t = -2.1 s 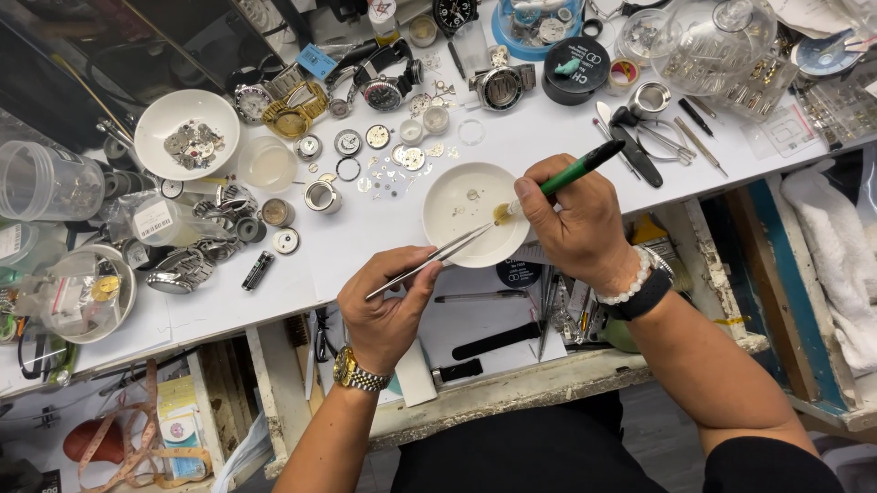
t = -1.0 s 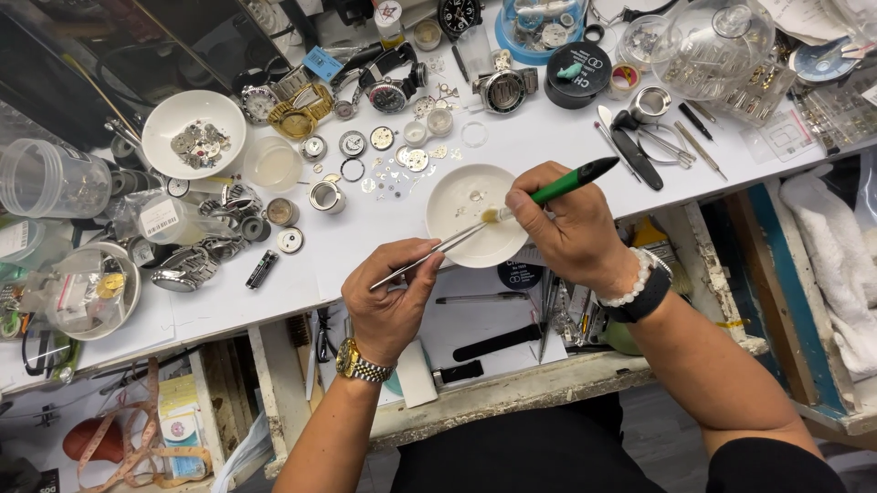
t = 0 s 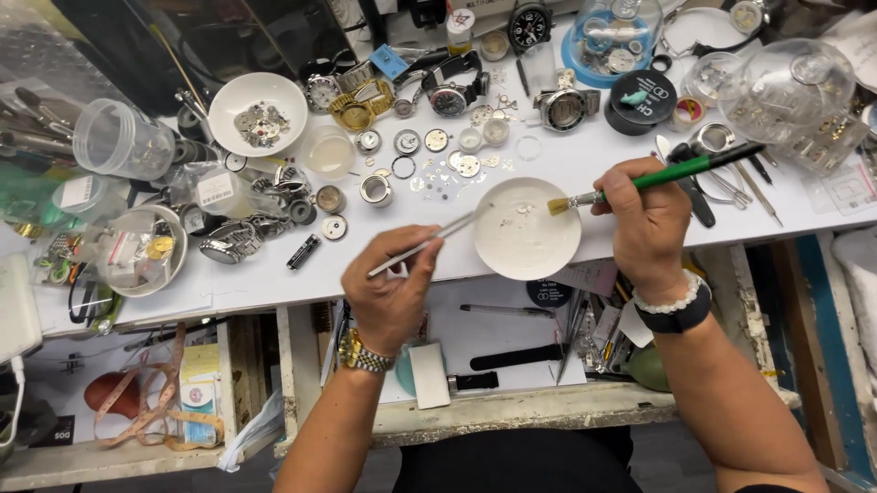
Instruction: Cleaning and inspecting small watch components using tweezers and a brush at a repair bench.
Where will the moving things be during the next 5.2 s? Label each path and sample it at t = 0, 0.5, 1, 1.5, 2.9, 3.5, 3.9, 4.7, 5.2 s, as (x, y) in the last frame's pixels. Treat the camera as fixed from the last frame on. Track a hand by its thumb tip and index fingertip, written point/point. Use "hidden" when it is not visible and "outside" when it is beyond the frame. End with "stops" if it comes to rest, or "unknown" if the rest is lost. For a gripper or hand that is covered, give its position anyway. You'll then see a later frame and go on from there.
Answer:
metal tweezers: (422, 244) (401, 211) (453, 240) (460, 248) stops
green-handled brush: (655, 177) (650, 181) (653, 185) (648, 189) (648, 189) (649, 189) (649, 190) (650, 191) (567, 196)
left hand: (444, 237)/(433, 232) (410, 211)/(398, 209) (467, 242)/(453, 236) (470, 251)/(460, 241) (468, 253)/(456, 246) (464, 249)/(452, 243) (467, 248)/(455, 242) stops
right hand: (619, 167)/(600, 185) (610, 172)/(594, 190) (618, 172)/(600, 182) (610, 179)/(593, 188) (611, 180)/(596, 188) (614, 181)/(597, 190) (612, 182)/(596, 188) (615, 182)/(597, 189) (529, 196)/(535, 202)

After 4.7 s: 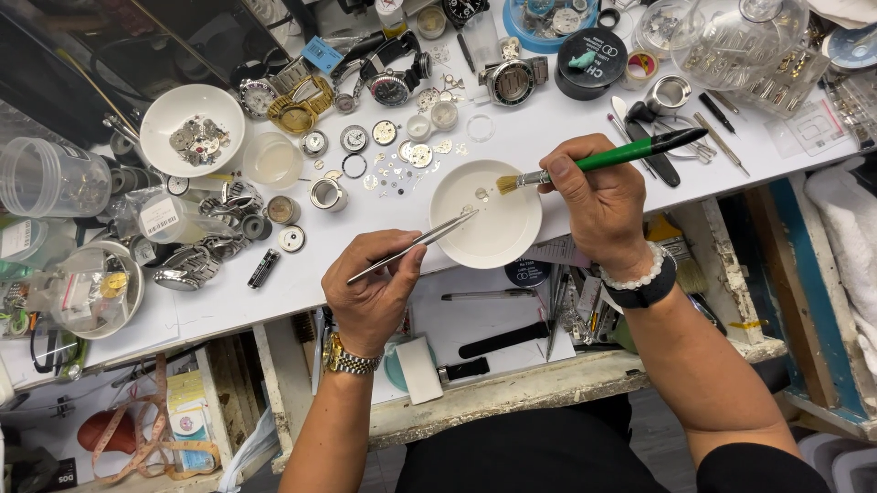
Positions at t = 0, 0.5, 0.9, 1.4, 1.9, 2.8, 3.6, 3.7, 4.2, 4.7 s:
metal tweezers: (414, 246) (410, 249) (394, 245) (349, 219) (382, 233) (389, 239) (415, 243) stops
green-handled brush: (603, 159) (515, 177) (568, 150) (588, 151) (566, 173) (543, 193) (600, 149) (599, 149) (570, 161) (560, 156)
left hand: (423, 243)/(409, 239) (423, 245)/(412, 244) (406, 240)/(393, 239) (361, 212)/(347, 214) (392, 230)/(377, 228) (400, 236)/(384, 234) (426, 243)/(414, 236) stops
right hand: (566, 155)/(550, 164) (475, 182)/(484, 187) (521, 154)/(516, 167) (546, 149)/(534, 164) (517, 169)/(512, 170) (496, 195)/(499, 204) (561, 144)/(542, 160) (560, 146)/(541, 161) (527, 161)/(518, 177) (511, 160)/(510, 172)

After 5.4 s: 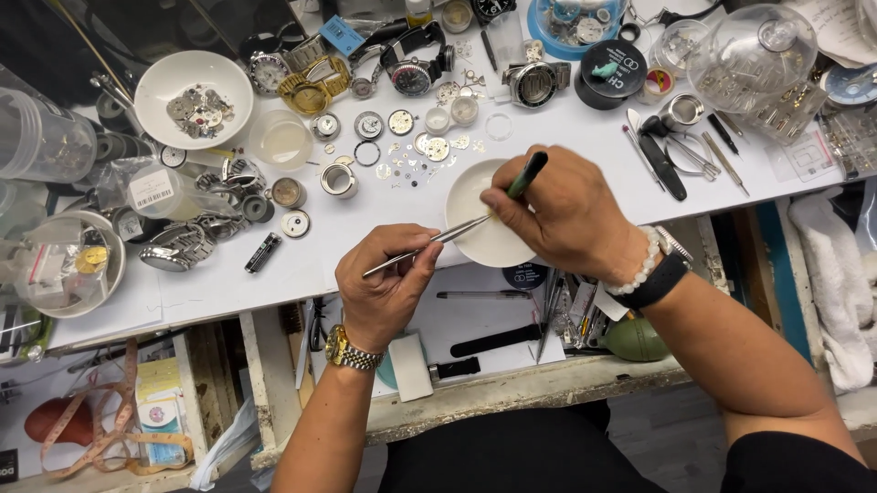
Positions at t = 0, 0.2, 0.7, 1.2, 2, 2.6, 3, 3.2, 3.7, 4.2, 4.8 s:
metal tweezers: (428, 244) (425, 246) (425, 246) (425, 246) (425, 244) (356, 211) (356, 216) (423, 236) (443, 238) (438, 238) (431, 242)
green-handled brush: (519, 185) (517, 181) (520, 179) (521, 177) (522, 185) (607, 147) (612, 150) (577, 168) (610, 150) (590, 166) (539, 176)
left hand: (438, 242)/(428, 241) (437, 241)/(427, 242) (436, 241)/(427, 241) (436, 240)/(427, 241) (438, 239)/(428, 238) (366, 204)/(352, 208) (367, 206)/(353, 209) (441, 234)/(423, 228) (453, 239)/(442, 230) (448, 237)/(437, 234) (443, 237)/(434, 238)
right hand: (485, 189)/(491, 193) (486, 188)/(490, 190) (486, 190)/(488, 194) (491, 181)/(495, 184) (484, 192)/(492, 195) (573, 143)/(553, 166) (572, 144)/(557, 157) (541, 170)/(548, 154) (582, 148)/(555, 160) (547, 168)/(532, 174) (506, 182)/(506, 189)

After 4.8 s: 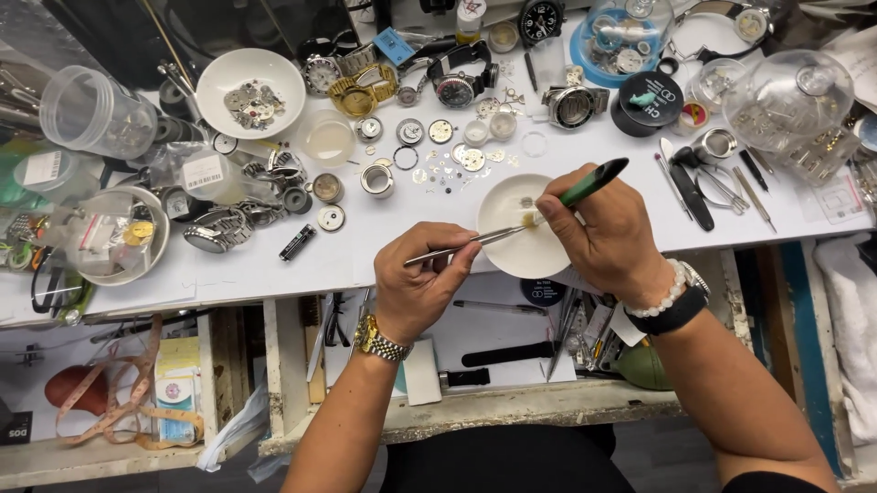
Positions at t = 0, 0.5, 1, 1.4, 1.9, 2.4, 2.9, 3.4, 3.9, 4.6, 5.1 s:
metal tweezers: (465, 245) (466, 244) (467, 243) (466, 243) (416, 225) (407, 220) (485, 234) (477, 238) (469, 256) (489, 276) (484, 277)
green-handled brush: (575, 192) (577, 191) (582, 193) (586, 194) (659, 169) (649, 178) (658, 187) (627, 201) stops
left hand: (477, 242)/(468, 241) (477, 240)/(469, 239) (477, 240)/(469, 239) (478, 239)/(470, 238) (426, 220)/(416, 214) (415, 215)/(402, 217) (495, 236)/(482, 230) (485, 241)/(475, 231) (479, 261)/(468, 248) (497, 284)/(498, 276) (490, 284)/(493, 275)
right hand: (543, 194)/(541, 202) (546, 194)/(543, 207) (550, 193)/(547, 205) (552, 195)/(549, 205) (636, 163)/(604, 177) (620, 171)/(592, 185) (632, 178)/(601, 185) (600, 190)/(579, 205) (590, 203)/(573, 222) stops

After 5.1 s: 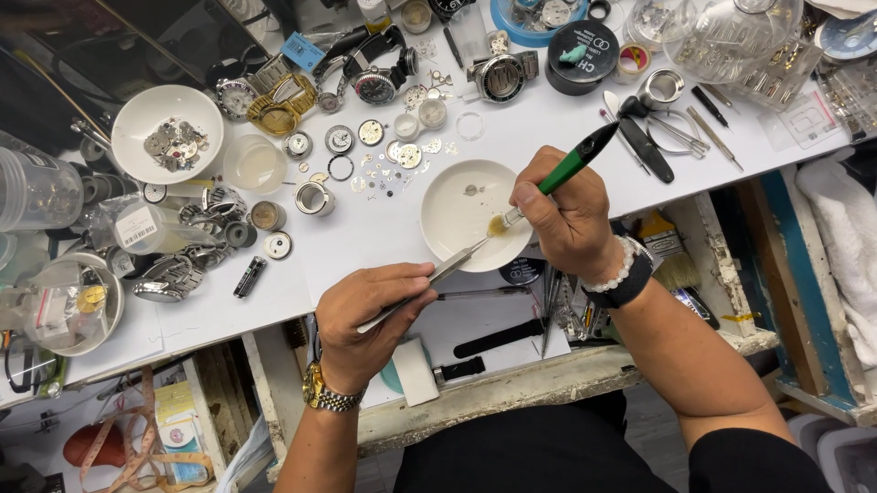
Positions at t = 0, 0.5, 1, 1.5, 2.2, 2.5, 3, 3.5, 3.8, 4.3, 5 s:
metal tweezers: (422, 285) (419, 280) (421, 283) (422, 280) (416, 278) (425, 280) (433, 282) (437, 287) (445, 282) (448, 289) (450, 290)
green-handled brush: (554, 178) (561, 173) (550, 177) (546, 170) (558, 164) (552, 170) (557, 171) (573, 166) (543, 163) (507, 165) (520, 180)
left hand: (432, 290)/(431, 282) (428, 289)/(426, 280) (430, 289)/(427, 281) (431, 287)/(430, 278) (425, 285)/(422, 277) (432, 287)/(431, 279) (441, 288)/(442, 281) (444, 294)/(449, 288) (444, 301)/(450, 295) (450, 303)/(451, 299) (454, 301)/(453, 301)
right hand: (524, 180)/(513, 203) (528, 174)/(512, 194) (520, 183)/(508, 203) (521, 175)/(510, 197) (519, 173)/(504, 193) (520, 176)/(509, 196) (524, 177)/(514, 199) (539, 166)/(521, 189) (510, 168)/(502, 185) (475, 174)/(481, 190) (489, 189)/(486, 200)

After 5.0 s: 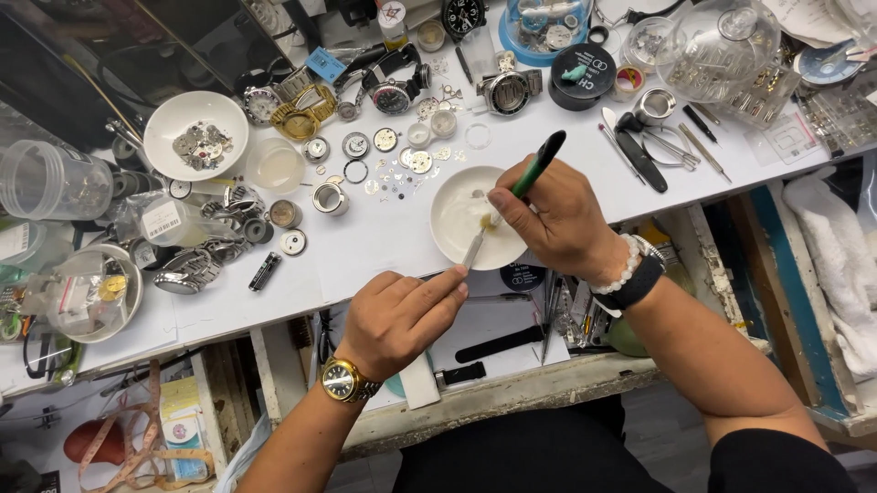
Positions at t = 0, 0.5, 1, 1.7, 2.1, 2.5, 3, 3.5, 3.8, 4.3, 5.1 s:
metal tweezers: (458, 282) (410, 225) (410, 225) (368, 236) (357, 240) (413, 247) (422, 236) (426, 233) (425, 241) (407, 238) (420, 243)
green-handled brush: (525, 181) (535, 200) (553, 178) (569, 167) (572, 168) (580, 165) (588, 162) (588, 163) (573, 180) (572, 167) (590, 154)
left hand: (461, 292)/(460, 293) (414, 217)/(401, 220) (411, 216)/(398, 219) (375, 237)/(376, 230) (365, 239)/(362, 229) (426, 250)/(414, 240) (430, 239)/(418, 229) (434, 236)/(422, 229) (436, 240)/(424, 236) (422, 235)/(408, 233) (433, 245)/(416, 238)
right hand: (497, 188)/(493, 200) (502, 199)/(505, 213) (519, 177)/(512, 194) (534, 168)/(521, 188) (538, 167)/(524, 186) (551, 159)/(532, 168) (559, 156)/(539, 164) (558, 158)/(538, 165) (539, 176)/(522, 187) (539, 169)/(524, 184) (561, 152)/(537, 165)

